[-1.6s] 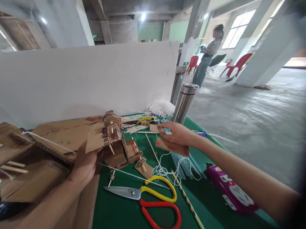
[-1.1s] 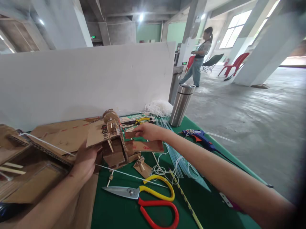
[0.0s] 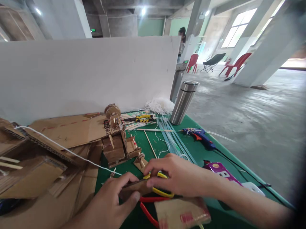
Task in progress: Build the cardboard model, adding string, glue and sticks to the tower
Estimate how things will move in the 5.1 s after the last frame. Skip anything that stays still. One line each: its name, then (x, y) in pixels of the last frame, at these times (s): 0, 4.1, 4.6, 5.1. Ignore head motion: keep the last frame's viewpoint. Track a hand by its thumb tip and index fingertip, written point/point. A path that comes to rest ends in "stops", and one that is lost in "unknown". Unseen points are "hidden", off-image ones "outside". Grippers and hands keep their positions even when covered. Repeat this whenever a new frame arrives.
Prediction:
small rectangular cardboard piece: (136, 189) (122, 180) (116, 179) (123, 176)
L-shaped cardboard scrap with red print: (182, 212) (160, 151) stops
left hand: (140, 192)/(139, 189) (125, 170)/(130, 171) (123, 167)/(123, 177) (130, 176)/(127, 185)
right hand: (148, 176)/(145, 176) (127, 203)/(133, 198) unknown

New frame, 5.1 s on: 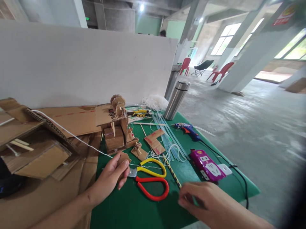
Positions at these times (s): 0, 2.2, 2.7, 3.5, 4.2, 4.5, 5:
small rectangular cardboard piece: (124, 159) (112, 183) (111, 186) (115, 187) (115, 187) (111, 185) (117, 187)
scissors with red and yellow handles: (138, 174) hidden (153, 221) (155, 221) (156, 219) (163, 225) (161, 227)
left hand: (131, 158)/(127, 167) (127, 180)/(121, 192) (128, 185)/(122, 195) (136, 186)/(130, 191) (131, 184)/(126, 194) (126, 179)/(117, 195) (130, 183)/(123, 199)

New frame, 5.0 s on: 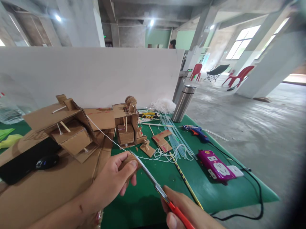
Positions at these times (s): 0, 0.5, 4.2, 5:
left hand: (139, 160)/(134, 173) (140, 162)/(137, 174) (136, 155)/(125, 159) (139, 159)/(128, 162)

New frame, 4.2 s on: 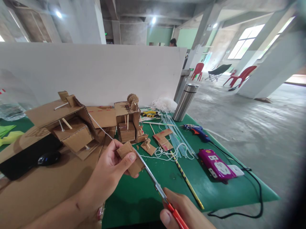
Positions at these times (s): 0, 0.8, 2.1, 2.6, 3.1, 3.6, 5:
small rectangular cardboard piece: (131, 159) (133, 163) (135, 166) (134, 167) (134, 167) (135, 167) (120, 167)
scissors with red and yellow handles: hidden (160, 193) hidden (160, 193) (161, 193) (161, 193) (182, 169)
left hand: (139, 153)/(128, 156) (142, 156)/(130, 159) (144, 159)/(130, 162) (145, 160)/(129, 164) (142, 160)/(128, 164) (142, 160)/(129, 163) (130, 166)/(128, 168)

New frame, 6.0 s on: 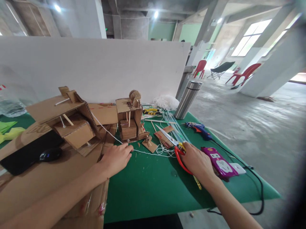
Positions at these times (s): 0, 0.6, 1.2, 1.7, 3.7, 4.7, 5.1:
left hand: (129, 153)/(131, 152) (134, 153)/(138, 148) (134, 158)/(139, 151) (133, 164)/(136, 164) (118, 164)/(117, 168) (118, 165)/(118, 169) (136, 159)/(128, 166)
right hand: (183, 151)/(182, 150) (178, 151)/(177, 144) (181, 149)/(181, 142) (157, 155)/(154, 154) (180, 222)/(184, 224) (160, 203)/(154, 190) (176, 191)/(181, 203)

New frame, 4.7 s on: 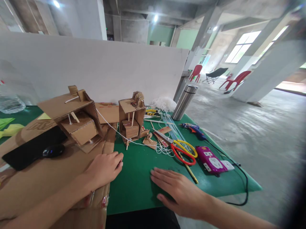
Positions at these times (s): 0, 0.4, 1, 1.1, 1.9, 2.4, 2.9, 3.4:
small rectangular cardboard piece: hidden hidden (141, 145) (142, 144) (139, 146) (141, 142) (142, 139) (141, 139)
left hand: (120, 161)/(119, 165) (137, 155)/(130, 162) (140, 141)/(135, 142) (140, 143)/(137, 140) (140, 140)/(136, 146) (139, 139)/(135, 144) (137, 142)/(135, 138) (135, 142)/(135, 138)
right hand: (159, 195)/(153, 184) (174, 183)/(178, 194) (143, 145)/(144, 151) (147, 141)/(145, 144) (142, 144)/(139, 145) (147, 139)/(145, 141) (148, 137)/(145, 140) (149, 137)/(146, 142)

